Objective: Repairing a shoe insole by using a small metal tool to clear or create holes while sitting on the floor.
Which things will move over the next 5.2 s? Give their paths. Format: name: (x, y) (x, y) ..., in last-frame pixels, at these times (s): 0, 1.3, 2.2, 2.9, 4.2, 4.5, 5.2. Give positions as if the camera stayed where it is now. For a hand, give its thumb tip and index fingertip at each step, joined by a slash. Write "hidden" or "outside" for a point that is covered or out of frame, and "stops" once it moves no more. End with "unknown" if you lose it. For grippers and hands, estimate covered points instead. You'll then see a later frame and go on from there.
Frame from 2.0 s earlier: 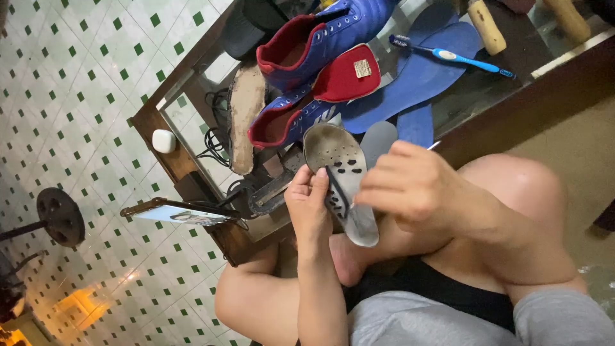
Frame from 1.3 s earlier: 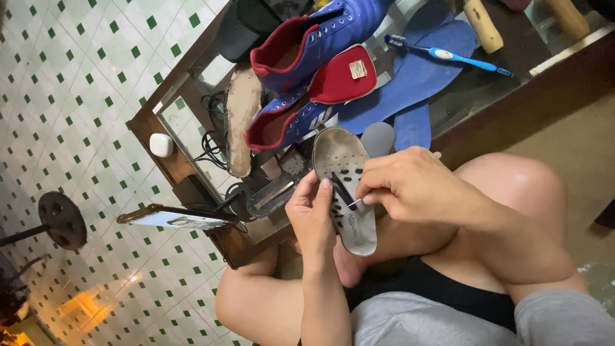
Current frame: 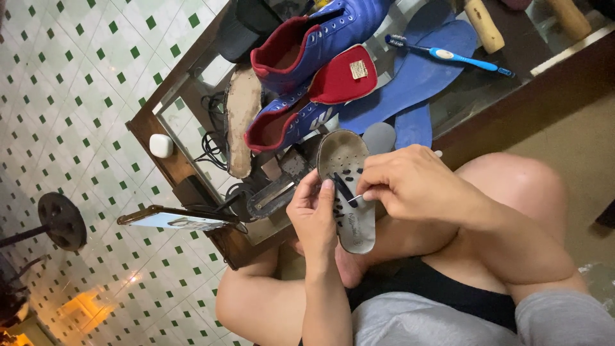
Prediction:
grey perforated insole with worn beige top: (347, 190) (356, 196) (354, 194) (356, 194) (358, 198) (367, 209) (380, 220)
thin metal hook tool: (375, 187) (426, 158) (396, 152) (376, 181) (377, 173) (398, 151) (372, 193)
black lace: (344, 190) (362, 185) (362, 183) (356, 196) (351, 194) (355, 219) hidden
left hand: (330, 182)/(325, 166) (336, 186)/(329, 165) (334, 187)/(327, 169) (337, 185)/(333, 172) (338, 186)/(335, 172) (345, 207)/(348, 193) (348, 218)/(360, 211)
right hand: (362, 193)/(378, 199) (435, 162)/(414, 153) (390, 159)/(379, 158) (364, 183)/(365, 191) (369, 177)/(372, 180) (408, 157)/(390, 151) (381, 199)/(364, 194)

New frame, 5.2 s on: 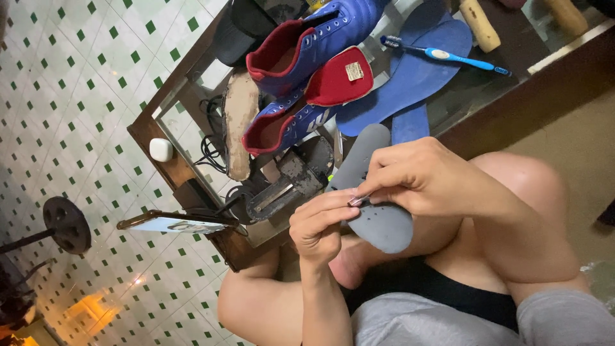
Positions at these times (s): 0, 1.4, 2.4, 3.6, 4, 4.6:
grey perforated insole with worn beige top: (378, 220) (387, 229) (386, 216) (381, 225) (365, 218) (323, 229)
thin metal hook tool: (369, 194) (378, 138) (385, 113) (384, 131) (379, 178) (359, 198)
black lace: hidden (363, 173) (366, 149) (364, 163) (362, 192) (359, 226)
left hand: (346, 219)/(358, 212) (364, 203)/(373, 210) (366, 205)/(362, 192) (358, 212)/(355, 201) (337, 204)/(339, 194) (321, 197)/(342, 183)
right hand: (378, 200)/(361, 195) (372, 137)/(369, 143) (380, 110)/(380, 114) (381, 123)/(376, 137) (389, 155)/(382, 181) (373, 176)/(376, 201)

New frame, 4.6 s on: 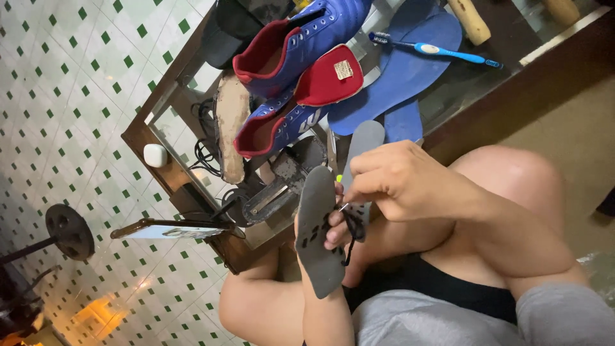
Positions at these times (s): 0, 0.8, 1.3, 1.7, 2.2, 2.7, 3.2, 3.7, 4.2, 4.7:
grey perforated insole with worn beige top: (318, 232) (318, 233) (324, 236) (318, 232) (308, 232) (291, 231) (281, 234) (276, 236) (285, 235) (310, 223)
thin metal hook tool: (350, 202) (354, 199) (357, 199) (357, 191) (374, 136) (391, 83) (369, 184) (365, 198) (345, 180) (347, 213)
black lace: (353, 229) (359, 222) (364, 222) (355, 219) (346, 216) (329, 204) (316, 208) (310, 208) (317, 207) (346, 224)
left hand: (316, 198)/(335, 184) (319, 194)/(338, 184) (323, 190)/(341, 186) (320, 185)/(330, 184) (308, 190)/(310, 189) (281, 201)/(292, 184) (276, 196)/(271, 194) (273, 198)/(262, 197) (277, 198)/(272, 196) (313, 175)/(318, 182)
right hand: (363, 179)/(367, 205) (353, 193)/(360, 204) (358, 199)/(359, 204) (357, 196)/(353, 198) (365, 131)/(366, 140) (387, 94)/(373, 92) (361, 171)/(365, 190) (345, 187)/(344, 208) (343, 176)/(345, 193) (353, 208)/(364, 222)

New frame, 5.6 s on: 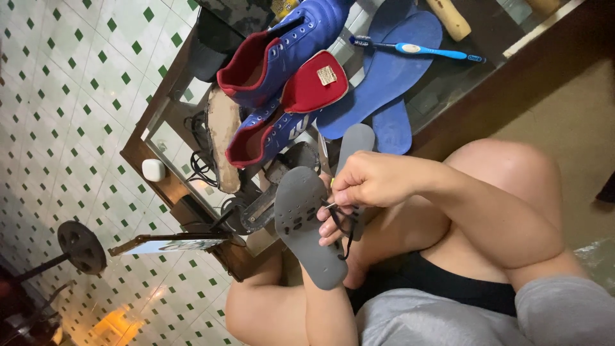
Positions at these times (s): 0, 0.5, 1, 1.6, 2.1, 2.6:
grey perforated insole with worn beige top: (307, 227) (311, 228) (313, 230) (320, 221) (317, 217) (323, 203)
black lace: (344, 222) (346, 221) (348, 214) (345, 203) (335, 202) hidden
left hand: (321, 177)/(327, 179) (301, 197)/(312, 200) (296, 205)/(314, 209) (313, 194)/(322, 191) (312, 187)/(321, 193) (297, 193)/(298, 191)
right hand: (338, 200)/(356, 215) (338, 200)/(355, 214) (339, 196)/(362, 208) (333, 188)/(366, 197) (343, 184)/(364, 200) (338, 208)/(337, 202)

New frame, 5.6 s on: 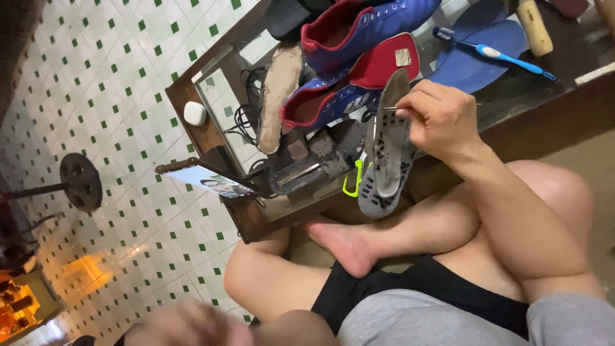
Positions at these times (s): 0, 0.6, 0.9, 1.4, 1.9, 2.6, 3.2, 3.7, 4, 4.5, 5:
grey perforated insole with worn beige top: (391, 137) (385, 143) (387, 139) (391, 145) (396, 145) (394, 153) (399, 162) (398, 162) (399, 166) (404, 167) (404, 144)
thin metal hook tool: (408, 108) (392, 124) (391, 120) (389, 125) (397, 126) (407, 129) (408, 135) (409, 136) (415, 139) (435, 147) (435, 99)
black lace: (382, 120) (375, 129) (378, 134) (383, 142) (388, 150) (383, 144) hidden hidden hidden (399, 145) (400, 112)
left hand: outside (372, 140)/(353, 118) (375, 138)/(358, 127) (369, 133)/(356, 123) (375, 134)/(370, 124) (367, 149)/(359, 133) (374, 152)/(363, 134) (373, 154)/(362, 138) (373, 156)/(362, 139) (376, 155)/(364, 140) (378, 149)/(362, 128)
right hand: (405, 108)/(401, 107) (384, 114)/(390, 124) (385, 110)/(393, 122) (382, 115)/(392, 128) (386, 114)/(396, 128) (400, 121)/(410, 130) (395, 124)/(398, 137) (398, 121)/(401, 143) (401, 123)/(403, 144) (414, 138)/(415, 156) (427, 97)/(435, 107)

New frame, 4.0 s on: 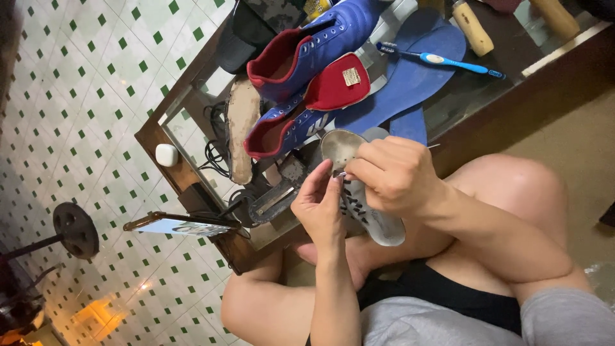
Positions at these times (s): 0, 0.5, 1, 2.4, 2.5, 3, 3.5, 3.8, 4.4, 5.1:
grey perforated insole with worn beige top: (359, 188) (363, 191) (364, 164) (359, 161) (358, 161) (358, 166) (359, 166) (357, 166) (357, 168) (362, 175)
thin metal hook tool: (363, 168) (376, 181) (385, 118) (385, 135) (383, 135) (384, 135) (382, 135) (373, 140) (362, 161) (368, 145)
black lace: hidden (342, 183) (354, 134) (349, 141) (348, 141) (347, 143) (347, 144) (346, 147) (349, 158) (350, 169)
left hand: (339, 177)/(326, 162) (342, 175)/(329, 162) (345, 168)/(325, 150) (288, 241)/(251, 238) (259, 231)/(219, 242) (246, 217)/(205, 227) (322, 210)/(296, 197) (346, 175)/(316, 157) (347, 160)/(324, 155) (344, 176)/(320, 170)
right hand: (346, 156)/(355, 173) (353, 176)/(361, 189) (378, 116)/(386, 125) (378, 134)/(382, 134) (378, 133)/(383, 135) (378, 131)/(383, 134) (377, 134)/(379, 135) (372, 138)/(374, 141) (364, 158)/(362, 160) (377, 146)/(370, 147)

